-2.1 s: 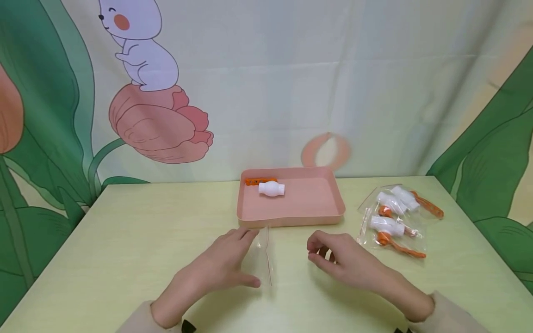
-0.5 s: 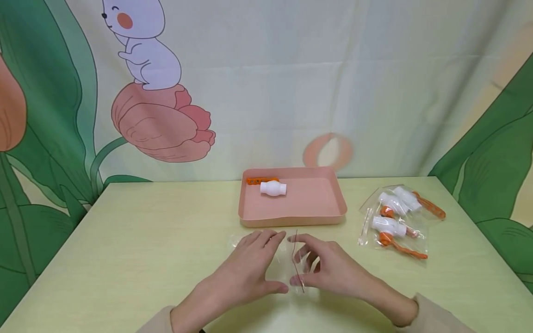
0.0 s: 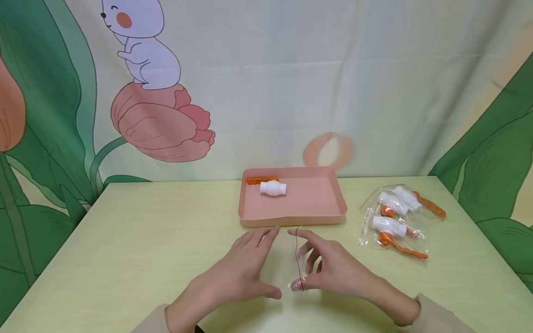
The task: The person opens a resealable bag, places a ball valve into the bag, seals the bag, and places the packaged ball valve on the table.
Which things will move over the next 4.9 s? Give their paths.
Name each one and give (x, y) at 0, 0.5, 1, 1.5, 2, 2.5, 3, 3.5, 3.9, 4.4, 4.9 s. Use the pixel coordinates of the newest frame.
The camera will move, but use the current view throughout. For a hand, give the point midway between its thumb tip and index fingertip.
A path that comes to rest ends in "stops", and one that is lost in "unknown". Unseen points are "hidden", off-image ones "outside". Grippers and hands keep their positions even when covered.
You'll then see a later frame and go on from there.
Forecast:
left hand: (273, 248) (270, 248) (272, 250) (276, 249) (271, 245) (267, 245) (264, 245) (263, 245) (263, 247) (263, 249) (262, 253)
right hand: (281, 247) (285, 246) (288, 245) (284, 243) (284, 239) (286, 236) (290, 235) (295, 212) (287, 204) (281, 197) unknown

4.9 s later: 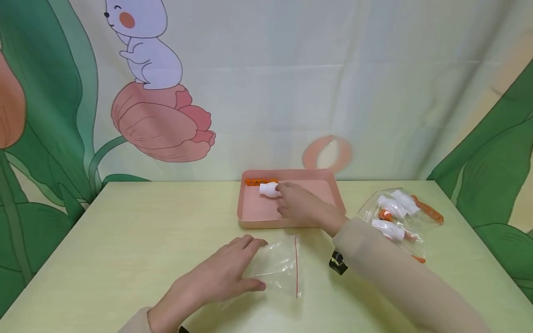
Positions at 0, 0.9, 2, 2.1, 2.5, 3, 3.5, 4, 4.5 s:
clear resealable bag with red zip line: (265, 269) (261, 275) (261, 276) (261, 276) (261, 276) (262, 275) (258, 267) (253, 258) (248, 247)
white ball valve with orange handle: (270, 189) (269, 189) (271, 194) (272, 193) (272, 192) (277, 196) (283, 198) (296, 200) (310, 205)
left hand: (260, 254) (256, 257) (256, 259) (256, 259) (257, 260) (257, 257) (254, 250) (249, 244) (246, 233)

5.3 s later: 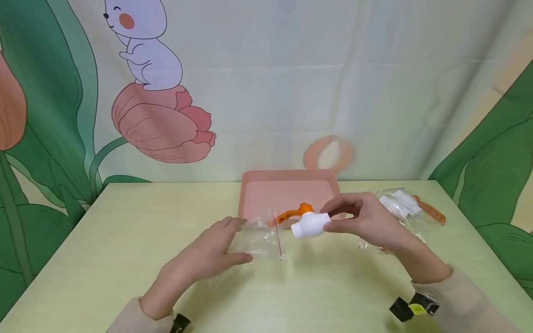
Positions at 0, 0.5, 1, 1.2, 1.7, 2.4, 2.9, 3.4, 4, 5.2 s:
clear resealable bag with red zip line: (249, 243) (258, 245) (268, 245) (271, 245) (278, 244) (275, 243) (269, 233) (273, 231) (281, 237) (290, 240)
white ball valve with orange handle: (308, 222) (299, 231) (292, 235) (290, 235) (283, 239) (275, 238) (268, 228) (270, 226) (280, 231) (289, 237)
left hand: (245, 230) (254, 233) (263, 236) (265, 235) (273, 235) (270, 235) (264, 224) (265, 221) (272, 220) (260, 211)
right hand: (311, 215) (304, 223) (297, 228) (296, 230) (290, 235) (292, 221) (295, 229) (291, 225) (293, 211) (305, 210)

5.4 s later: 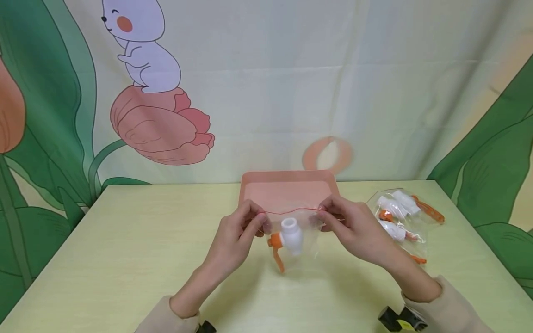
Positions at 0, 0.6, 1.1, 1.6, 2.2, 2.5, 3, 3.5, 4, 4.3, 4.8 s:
white ball valve with orange handle: (287, 239) (300, 251) (300, 252) (302, 251) (291, 252) (292, 251) (296, 252) (290, 255) (300, 255) stops
left hand: (261, 213) (266, 218) (263, 215) (263, 218) (266, 217) (265, 217) (270, 218) (271, 219) (274, 219) stops
right hand: (306, 212) (308, 218) (309, 217) (311, 216) (304, 223) (302, 226) (303, 224) (297, 224) stops

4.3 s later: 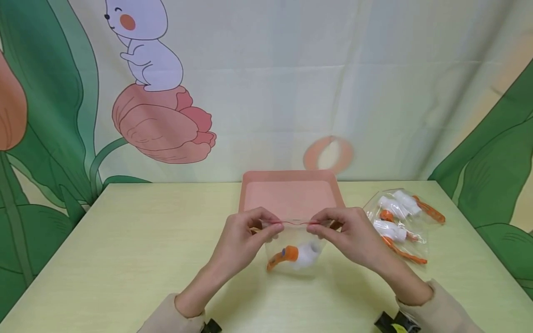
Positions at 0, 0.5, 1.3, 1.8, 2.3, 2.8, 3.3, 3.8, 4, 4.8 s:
white ball valve with orange handle: (300, 255) (300, 256) (289, 252) (299, 253) (298, 251) (298, 252) (296, 252) (294, 252) (295, 252) (300, 255)
left hand: (275, 220) (277, 221) (274, 219) (277, 219) (280, 217) (284, 220) stops

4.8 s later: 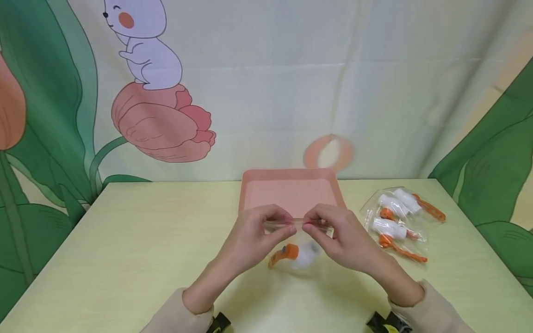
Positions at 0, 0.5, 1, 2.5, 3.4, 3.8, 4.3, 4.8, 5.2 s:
clear resealable bag with red zip line: (296, 248) (290, 249) (293, 251) (292, 253) (286, 239) (289, 240) (292, 240) (305, 241) (321, 248)
white ball valve with orange handle: (300, 253) (294, 255) (299, 258) (299, 258) (287, 239) (291, 240) (296, 240) (308, 240) (328, 249)
left hand: (286, 221) (283, 222) (281, 226) (278, 226) (274, 210) (274, 210) (277, 210) (278, 211) (277, 216)
right hand: (295, 222) (292, 224) (294, 226) (292, 229) (294, 222) (280, 230) (283, 228) (294, 231) (310, 234)

